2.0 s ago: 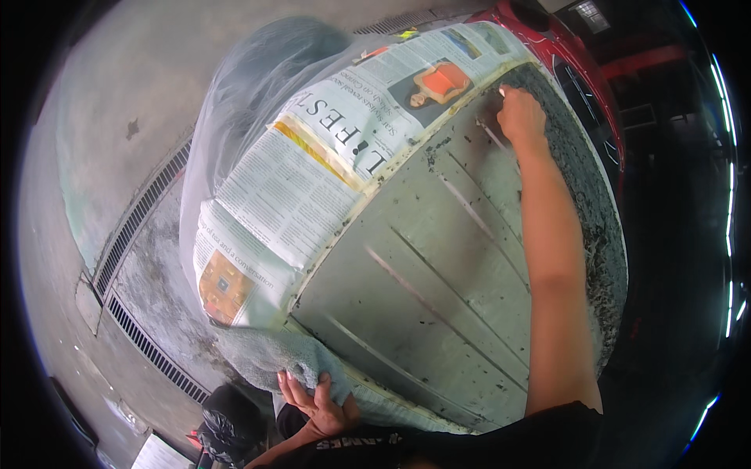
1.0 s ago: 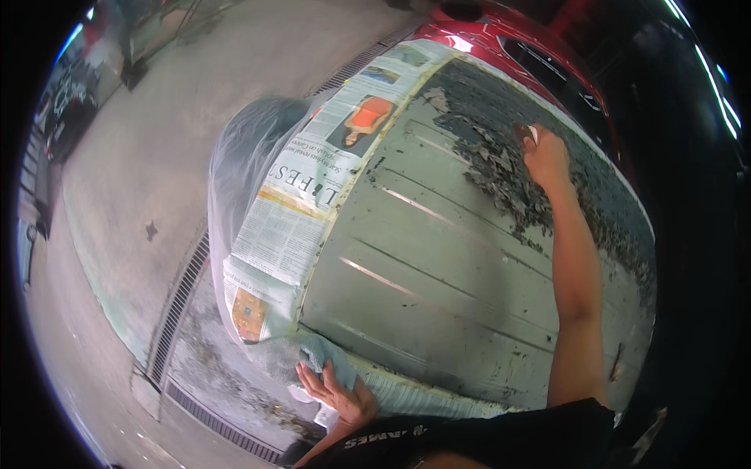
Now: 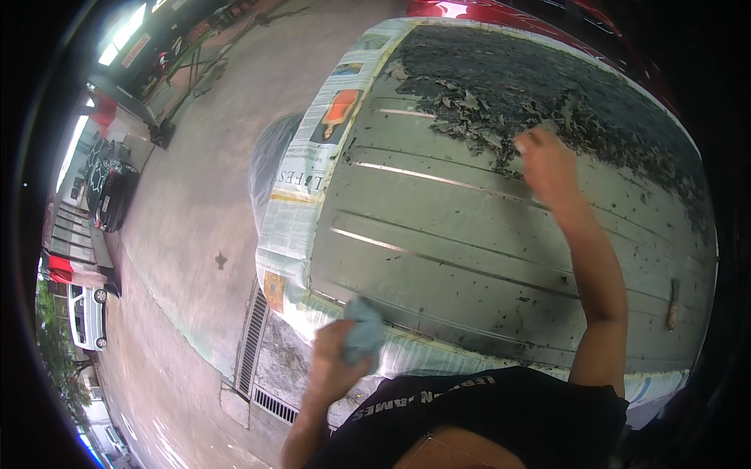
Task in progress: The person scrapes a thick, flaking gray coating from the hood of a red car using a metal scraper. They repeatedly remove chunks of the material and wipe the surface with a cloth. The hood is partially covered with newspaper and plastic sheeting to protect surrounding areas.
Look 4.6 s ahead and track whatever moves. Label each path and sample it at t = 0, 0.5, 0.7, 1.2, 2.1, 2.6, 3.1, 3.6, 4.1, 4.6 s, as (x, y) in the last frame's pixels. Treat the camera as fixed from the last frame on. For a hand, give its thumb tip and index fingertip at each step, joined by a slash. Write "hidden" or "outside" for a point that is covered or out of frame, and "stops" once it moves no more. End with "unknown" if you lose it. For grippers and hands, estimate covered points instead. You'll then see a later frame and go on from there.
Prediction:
blue-gray cloth: (363, 332) (379, 326) (377, 323) (374, 321) (384, 334) (378, 336) stops
wide metal scraper with white grip: (521, 143) (484, 95) (518, 78) (569, 68) (668, 265) (659, 265) (648, 264) (647, 259) (647, 260) (637, 201)
wooden-handled putty knife: (674, 305) (674, 305) (674, 305) (674, 305) (674, 305) (674, 305) (674, 300) (681, 298) (727, 248) (443, 156)
left hand: (362, 360)/(347, 325) (383, 343)/(356, 318) (384, 339)/(359, 320) (382, 336)/(359, 319) (351, 323)/(314, 298) (682, 323)/(686, 322) (666, 316)/(669, 315) (667, 319)/(675, 299) (725, 283)/(719, 260) (448, 156)/(452, 162)
right hand: (529, 156)/(522, 143) (498, 110)/(492, 100) (525, 83)/(525, 71) (581, 57)/(588, 55) (663, 276)/(667, 268) (634, 267)/(639, 262) (637, 279)/(649, 267) (640, 273)/(647, 261) (640, 274)/(650, 264) (635, 230)/(639, 220)

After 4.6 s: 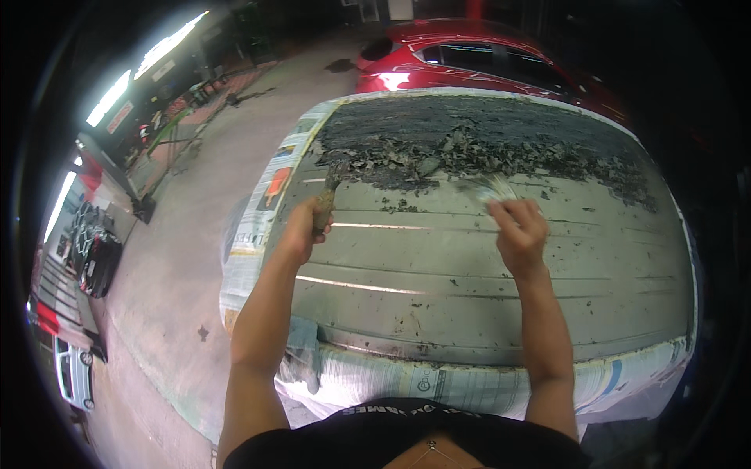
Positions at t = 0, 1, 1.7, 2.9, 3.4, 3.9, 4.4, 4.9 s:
wide metal scraper with white grip: (489, 191) (434, 146) (422, 156) (423, 157) (386, 185) (458, 179) (492, 196) (478, 192)
wooden-handled putty knife: (325, 202) (389, 179) (393, 173) (344, 168) (320, 206) (316, 183) (344, 172) (351, 148)
left hand: (325, 201)/(333, 205) (394, 183)/(382, 188) (392, 177)/(380, 185) (344, 175)/(334, 173) (320, 210)/(313, 209) (313, 186)/(309, 184) (343, 171)/(345, 169) (345, 151)/(339, 148)
right hand: (502, 217)/(495, 205) (444, 164)/(436, 159) (429, 176)/(422, 173) (436, 167)/(428, 159) (405, 188)/(397, 183) (466, 180)/(468, 177) (500, 195)/(505, 196) (487, 192)/(487, 190)

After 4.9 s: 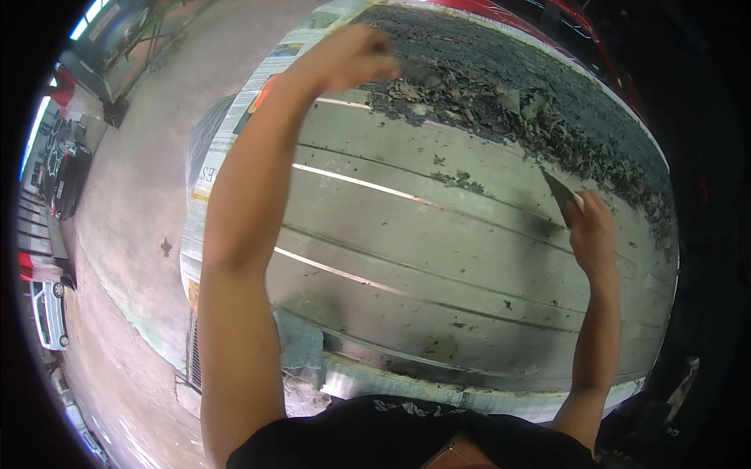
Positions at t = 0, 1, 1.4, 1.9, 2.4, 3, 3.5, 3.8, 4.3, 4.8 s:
wide metal scraper with white grip: (562, 197) (372, 136) (400, 87) (491, 94) (524, 117) (412, 95) (420, 77) (488, 86) (454, 196) (435, 189)
wooden-handled putty knife: (401, 70) (278, 209) (303, 199) (303, 198) (297, 202) (304, 204) (307, 205) (302, 203) stops
left hand: (394, 72)/(381, 64) (282, 227)/(268, 214) (306, 211)/(292, 199) stops
right hand: (574, 204)/(574, 200) (399, 146)/(389, 136) (412, 110)/(414, 95) (500, 108)/(503, 97) (540, 130)/(538, 117) (436, 107)/(426, 95) (431, 85)/(431, 85) (508, 98)/(508, 90) (483, 208)/(469, 196) (472, 202)/(460, 190)

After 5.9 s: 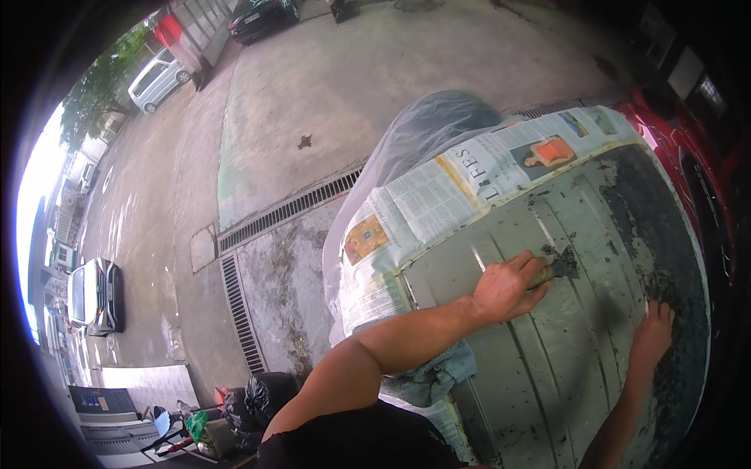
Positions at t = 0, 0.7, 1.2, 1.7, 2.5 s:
wide metal scraper with white grip: (651, 305) (672, 370) (673, 392) (659, 406) (624, 422)
right hand: (652, 318)/(655, 306) (675, 372)/(682, 368) (674, 393)/(681, 389) (665, 404)/(671, 403) (616, 439)/(625, 437)

